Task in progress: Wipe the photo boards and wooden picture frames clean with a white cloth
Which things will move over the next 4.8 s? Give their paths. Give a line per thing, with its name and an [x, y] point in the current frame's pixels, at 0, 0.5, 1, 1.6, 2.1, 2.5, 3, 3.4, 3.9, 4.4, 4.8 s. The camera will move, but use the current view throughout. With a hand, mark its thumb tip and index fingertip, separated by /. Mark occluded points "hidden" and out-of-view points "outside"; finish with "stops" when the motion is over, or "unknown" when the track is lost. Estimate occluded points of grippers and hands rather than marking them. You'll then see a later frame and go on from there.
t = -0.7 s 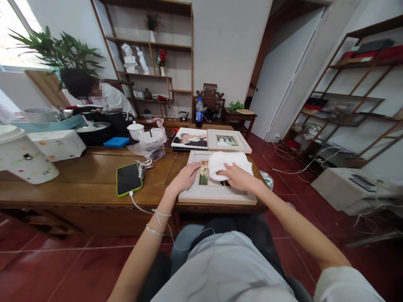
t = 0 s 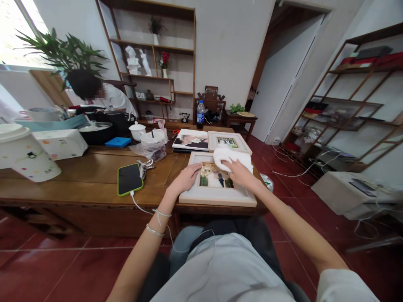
white cloth: [232, 160] [228, 167] [228, 178] [224, 159] [224, 193] [224, 156] [223, 169] [221, 194] [224, 154] [219, 190] [228, 153]
right hand: [233, 173]/[220, 163] [232, 181]/[215, 176] [233, 195]/[215, 186] [227, 172]/[212, 167] [235, 210]/[210, 202] [231, 169]/[217, 161] [226, 182]/[211, 179] [229, 210]/[208, 204] [228, 167]/[215, 159] [228, 207]/[206, 204] [234, 161]/[227, 154]

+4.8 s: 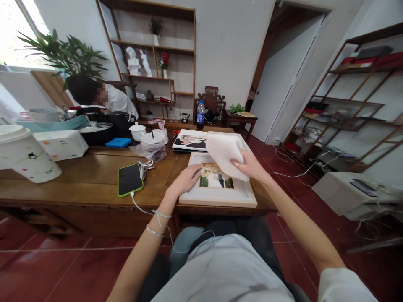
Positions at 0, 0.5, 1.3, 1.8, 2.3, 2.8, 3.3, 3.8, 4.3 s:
white cloth: [228, 154] [212, 158] [235, 156] [238, 169] [225, 182] [234, 150] [235, 183] [228, 164] [226, 167]
right hand: [234, 161]/[227, 155] [219, 167]/[206, 165] [241, 164]/[230, 157] [238, 180]/[224, 174] [230, 197]/[213, 188] [234, 163]/[223, 155] [236, 199]/[219, 192] [232, 178]/[218, 168] [228, 180]/[214, 173]

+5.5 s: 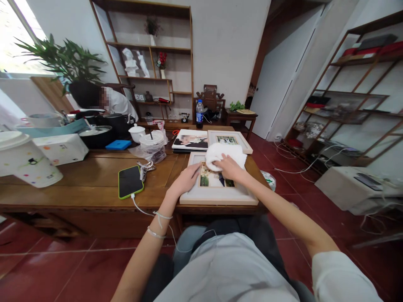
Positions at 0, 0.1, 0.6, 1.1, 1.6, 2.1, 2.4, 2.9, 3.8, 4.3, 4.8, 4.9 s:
white cloth: [225, 157] [224, 166] [221, 190] [226, 153] [225, 187] [229, 170] [211, 185] [247, 182] [236, 138] [236, 173] [230, 173] [232, 164]
right hand: [225, 169]/[213, 164] [224, 178]/[210, 174] [227, 207]/[206, 198] [226, 166]/[215, 158] [234, 201]/[212, 198] [234, 184]/[217, 175] [210, 203]/[196, 193] [244, 194]/[233, 193] [237, 154]/[224, 148] [236, 186]/[223, 184] [231, 188]/[216, 178] [232, 177]/[219, 167]

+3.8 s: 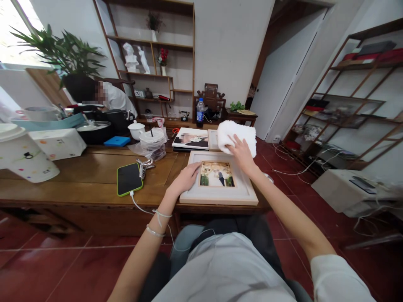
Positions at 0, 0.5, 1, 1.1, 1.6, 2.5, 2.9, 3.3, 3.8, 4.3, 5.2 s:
white cloth: [237, 138] [236, 173] [231, 172] [232, 163] [231, 166] [226, 156] [224, 186] [221, 186] [221, 156] [218, 182] [226, 180]
right hand: [238, 154]/[224, 148] [236, 186]/[222, 183] [231, 187]/[216, 177] [231, 177]/[219, 167] [229, 179]/[216, 174] [228, 168]/[215, 161] [229, 200]/[208, 195] [229, 202]/[207, 194] [221, 168]/[207, 161] [233, 197]/[211, 197] [250, 197]/[232, 195]

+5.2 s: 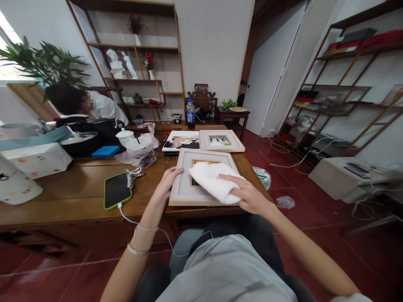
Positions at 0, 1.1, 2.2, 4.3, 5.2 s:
white cloth: [219, 180] [251, 193] [251, 193] [260, 191] [233, 173]
light wooden picture frame: [207, 175] [220, 127] [221, 134] stops
white wedding portrait photo board: [182, 140] [182, 140] [182, 140] [181, 177] [204, 178]
right hand: [242, 196]/[224, 195] [243, 126]/[241, 133] [241, 138]/[242, 135] [258, 173]/[258, 175] [244, 162]/[240, 161]

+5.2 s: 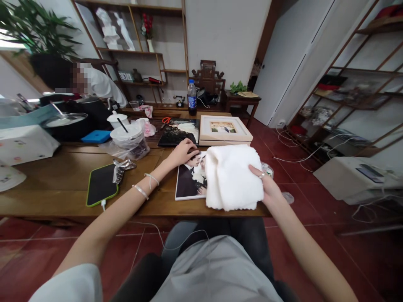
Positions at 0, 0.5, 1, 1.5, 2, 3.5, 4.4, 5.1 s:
white cloth: [233, 176] [208, 175] [173, 155] [165, 158] [161, 158] [167, 153] [177, 164] [169, 143]
white wedding portrait photo board: [200, 176] [211, 172] stops
left hand: [200, 151]/[198, 152] [203, 168]/[198, 162] [166, 174]/[168, 167] [161, 175]/[162, 170] [156, 172]/[155, 176] [166, 167]/[148, 153] [182, 178]/[190, 170] [175, 157]/[181, 150]
right hand: [248, 166]/[243, 163] [222, 171]/[222, 162] [235, 175]/[234, 163] [233, 174]/[232, 164] [233, 174]/[232, 164] [235, 174]/[233, 164] [230, 169]/[227, 161] [230, 172]/[228, 166]

